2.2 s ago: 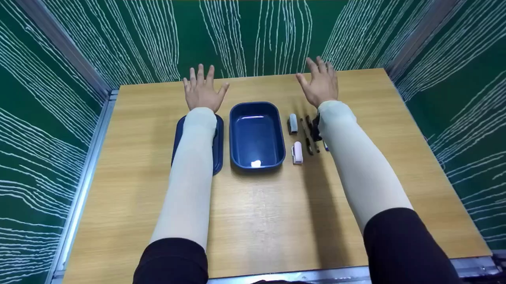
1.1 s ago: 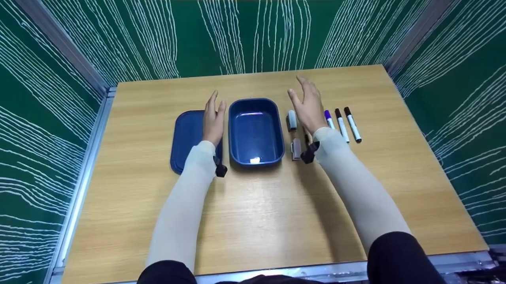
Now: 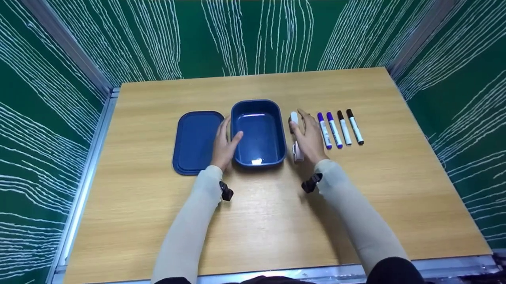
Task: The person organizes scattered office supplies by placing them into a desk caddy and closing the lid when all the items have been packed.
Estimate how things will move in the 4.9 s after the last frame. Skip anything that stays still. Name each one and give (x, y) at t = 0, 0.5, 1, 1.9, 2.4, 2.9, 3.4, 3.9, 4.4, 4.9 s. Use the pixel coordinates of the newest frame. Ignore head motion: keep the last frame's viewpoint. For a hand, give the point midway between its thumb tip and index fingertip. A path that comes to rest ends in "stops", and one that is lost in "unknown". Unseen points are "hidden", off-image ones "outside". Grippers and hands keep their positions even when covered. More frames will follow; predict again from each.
small pale pink stapler: (297, 151) (297, 151) (297, 151) (297, 151) (296, 150) (294, 150) (294, 147) (295, 142) (291, 141) (284, 139)
left hand: (246, 122) (252, 133) (252, 138) (255, 142) stops
right hand: (305, 114) (302, 128) (302, 136) (304, 148) (303, 148) (302, 148) (303, 144) (303, 139) (298, 138) (291, 135)

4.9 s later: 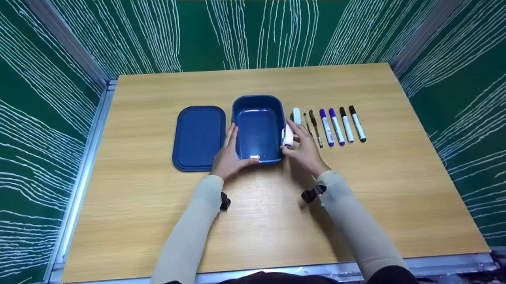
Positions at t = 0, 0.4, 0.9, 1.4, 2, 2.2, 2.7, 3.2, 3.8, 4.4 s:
small pale pink stapler: (288, 136) (277, 136) (266, 136) (257, 137) (251, 141) (250, 142) (249, 143) stops
right hand: (294, 131) (284, 130) (272, 132) (263, 134) (256, 138) (255, 140) (254, 142) stops

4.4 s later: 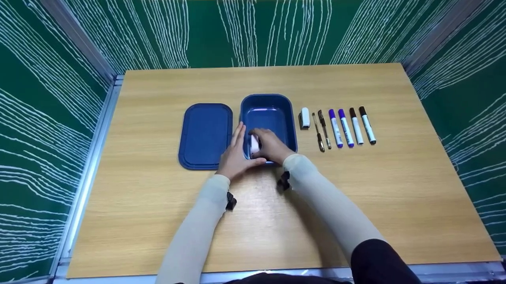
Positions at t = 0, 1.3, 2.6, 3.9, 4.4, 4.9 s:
right hand: (259, 143) (268, 126) (312, 107) (312, 115) stops

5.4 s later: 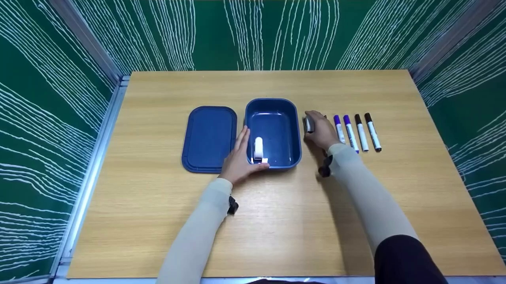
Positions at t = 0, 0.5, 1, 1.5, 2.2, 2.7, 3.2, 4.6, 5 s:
small light blue stapler: (308, 125) (309, 125) (308, 124) (309, 124) (309, 121) (308, 118) (306, 116) (294, 115) (291, 114)
right hand: (316, 122) (316, 122) (316, 121) (317, 121) (317, 118) (316, 114) (313, 112) (300, 111) (296, 111)

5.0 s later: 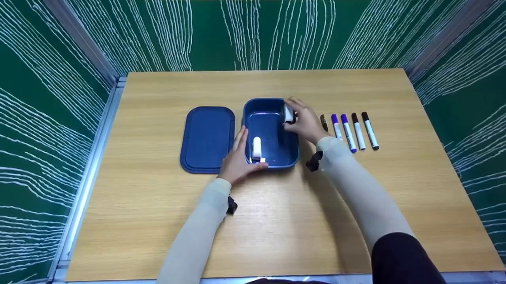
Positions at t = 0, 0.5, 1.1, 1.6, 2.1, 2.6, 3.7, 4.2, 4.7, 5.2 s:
small light blue stapler: (289, 114) (282, 112) (273, 113) (267, 114) (260, 113) (257, 114) (256, 121) stops
right hand: (294, 110) (288, 110) (279, 110) (272, 110) (264, 110) (262, 111) (261, 118) (261, 119) (262, 116) (272, 103)

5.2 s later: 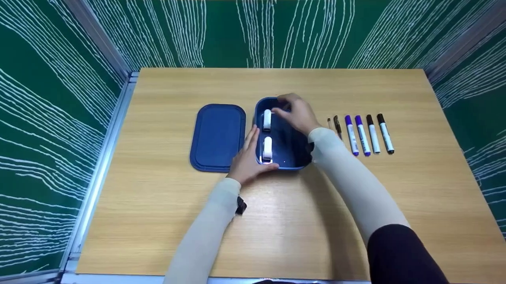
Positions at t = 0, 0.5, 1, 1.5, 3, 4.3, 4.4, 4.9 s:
right hand: (285, 103) (323, 103) (342, 118) (338, 128) (338, 131) (336, 130) (336, 129) (335, 124)

